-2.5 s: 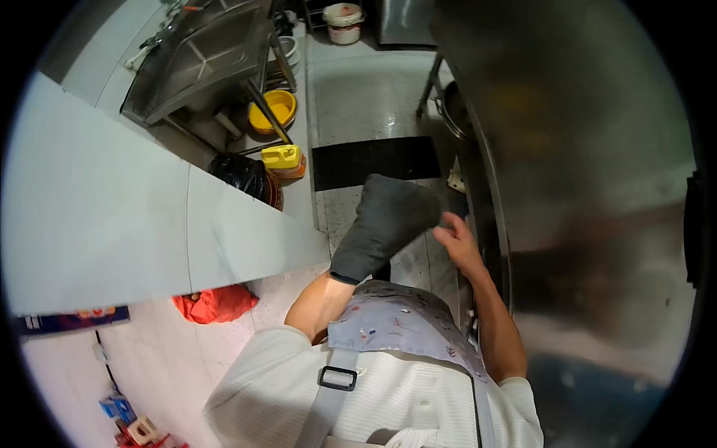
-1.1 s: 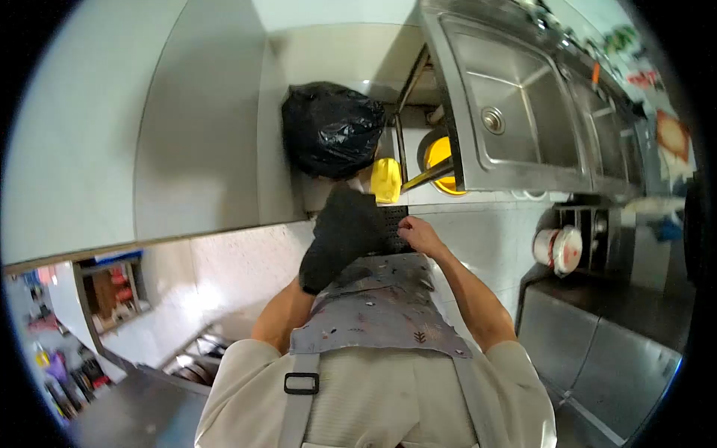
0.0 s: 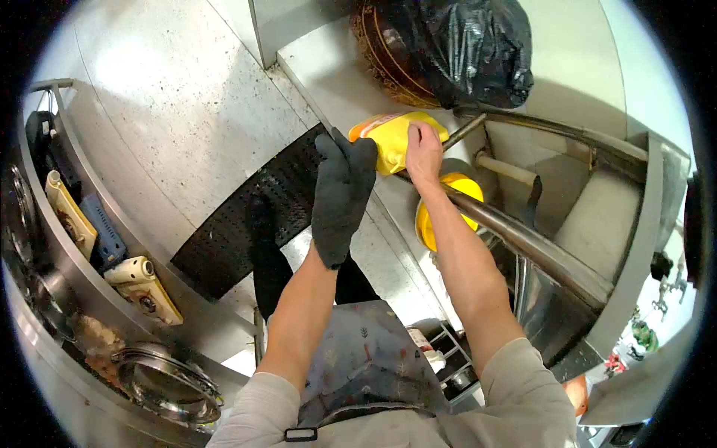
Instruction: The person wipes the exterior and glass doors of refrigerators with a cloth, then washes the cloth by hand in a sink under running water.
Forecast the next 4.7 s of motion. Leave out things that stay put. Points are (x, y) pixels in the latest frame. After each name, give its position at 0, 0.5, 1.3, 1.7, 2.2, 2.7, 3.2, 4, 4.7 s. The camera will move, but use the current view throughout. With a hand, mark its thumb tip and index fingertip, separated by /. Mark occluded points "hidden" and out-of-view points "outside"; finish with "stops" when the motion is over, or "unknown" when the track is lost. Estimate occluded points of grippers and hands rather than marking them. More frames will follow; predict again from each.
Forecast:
dark gray cloth: (342, 193) (359, 186) (296, 240) hidden hidden hidden hidden hidden hidden
left hand: (374, 168)/(372, 166) (369, 149)/(373, 143) (317, 195)/(331, 182) unknown
right hand: (414, 127)/(414, 124) (399, 124)/(400, 120) (333, 184)/(343, 156) (79, 404)/(30, 311) unknown

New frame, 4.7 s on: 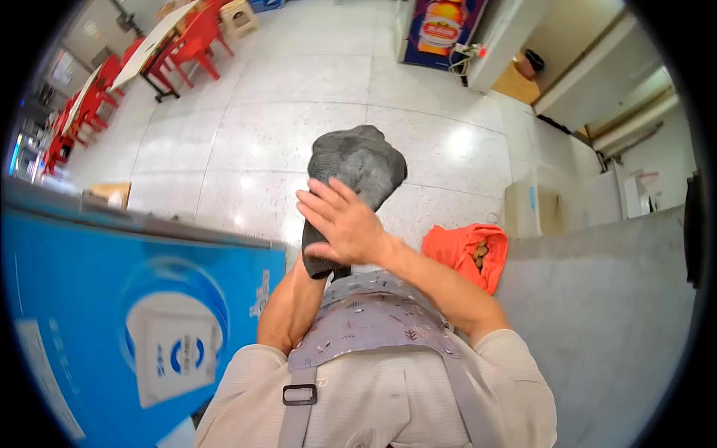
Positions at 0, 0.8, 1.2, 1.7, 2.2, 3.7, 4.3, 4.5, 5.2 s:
dark gray cloth: hidden (444, 82) (513, 85) (552, 70) (577, 88) (645, 187) (632, 198) stops
right hand: (313, 250)/(307, 204) (462, 65)/(448, 64) (538, 69)/(536, 71) (546, 61)/(549, 65) (588, 91)/(586, 95) (649, 198)/(649, 203) (634, 205)/(634, 210) (637, 199)/(637, 202) (637, 211)/(636, 213)

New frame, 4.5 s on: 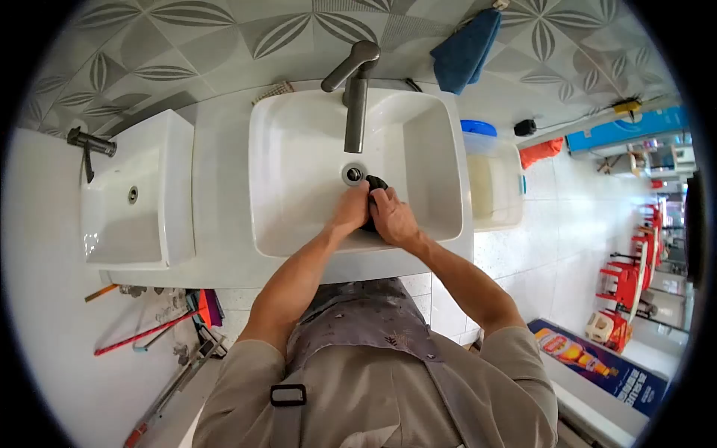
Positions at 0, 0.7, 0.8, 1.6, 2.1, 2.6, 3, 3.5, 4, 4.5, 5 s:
dark gray cloth: (372, 199) (384, 194) (370, 201) (385, 184) (366, 206) (381, 206) (385, 201) (382, 205) (379, 204) (378, 204) (392, 198)
right hand: (377, 200)/(378, 189) (382, 161)/(387, 157) (375, 180)/(381, 177) (406, 141)/(411, 140) (379, 189)/(382, 174) (388, 198)/(385, 181) (388, 167)/(395, 164) (384, 174)/(392, 173) (384, 189)/(391, 187) (384, 179)/(392, 182) (384, 166)/(392, 165)

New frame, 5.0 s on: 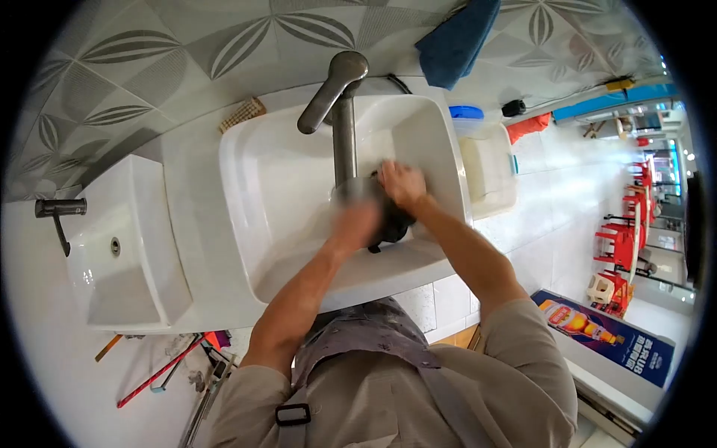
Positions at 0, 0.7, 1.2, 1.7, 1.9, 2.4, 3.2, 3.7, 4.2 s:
dark gray cloth: (390, 215) (388, 187) (373, 204) (380, 204) (379, 209) (385, 210) (391, 201) (384, 213) (391, 210)
left hand: (376, 215)/(372, 209) (375, 208)/(367, 197) (381, 212)/(367, 191) (374, 211)/(370, 198) stops
right hand: (377, 180)/(385, 178) (398, 150)/(395, 146) (384, 199)/(382, 193) (381, 173)/(385, 172) (375, 180)/(380, 178) (373, 167)/(380, 173) (378, 192)/(385, 197) (383, 182)/(389, 189) (380, 170)/(387, 176)

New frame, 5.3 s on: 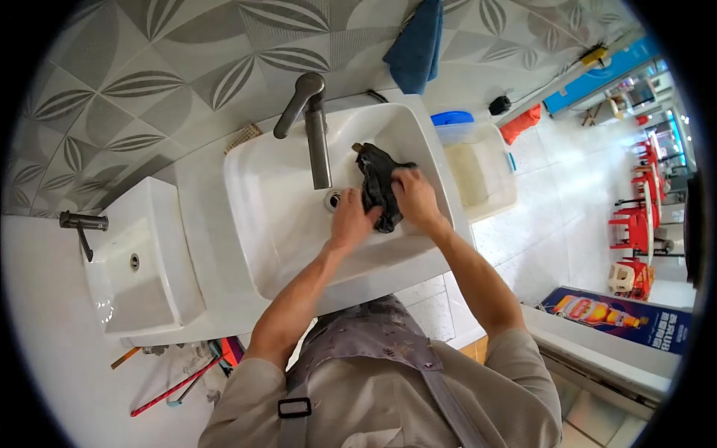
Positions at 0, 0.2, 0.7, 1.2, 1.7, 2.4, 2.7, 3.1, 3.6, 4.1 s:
dark gray cloth: (379, 186) (375, 189) (377, 199) (376, 196) (374, 194) (363, 200) stops
left hand: (376, 210)/(359, 187) (392, 222)/(376, 197) (371, 208)/(362, 200) (372, 208)/(363, 201) (374, 207)/(360, 198) (361, 207)/(355, 196) (366, 210)/(358, 202) (373, 208)/(361, 203) stops
right hand: (393, 183)/(395, 176) (371, 162)/(375, 149) (366, 176)/(374, 169) (360, 159)/(373, 162) (358, 155)/(369, 157) (361, 205)/(369, 201) (368, 165)/(376, 167) (363, 164)/(371, 166) (369, 170)/(374, 173) (374, 187)/(381, 191)

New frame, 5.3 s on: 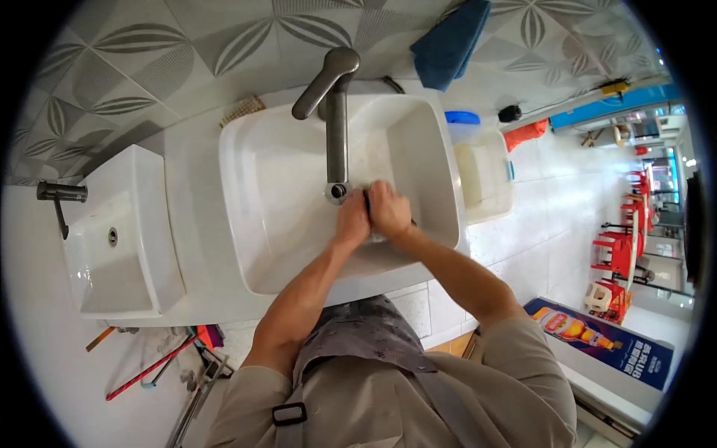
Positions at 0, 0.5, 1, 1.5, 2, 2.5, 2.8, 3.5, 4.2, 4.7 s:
dark gray cloth: (369, 207) (375, 211) (383, 209) (386, 202) (382, 201) (380, 199) (385, 183) (370, 169) (386, 201) (378, 187)
left hand: (373, 209)/(363, 200) (371, 211)/(367, 204) (370, 209)/(362, 203) (370, 210)/(361, 203) (368, 210)/(361, 203) (362, 207)/(357, 198) (374, 216)/(380, 198) (366, 209)/(364, 200) (371, 213)/(361, 214) (367, 214)/(356, 214)
right hand: (375, 187)/(379, 185) (379, 197)/(382, 196) (393, 187)/(395, 186) (388, 161)/(389, 159) (377, 155)/(378, 152) (370, 151)/(371, 148) (393, 147)/(400, 144) (369, 166)/(378, 168) (393, 182)/(389, 173) (371, 145)/(379, 144)

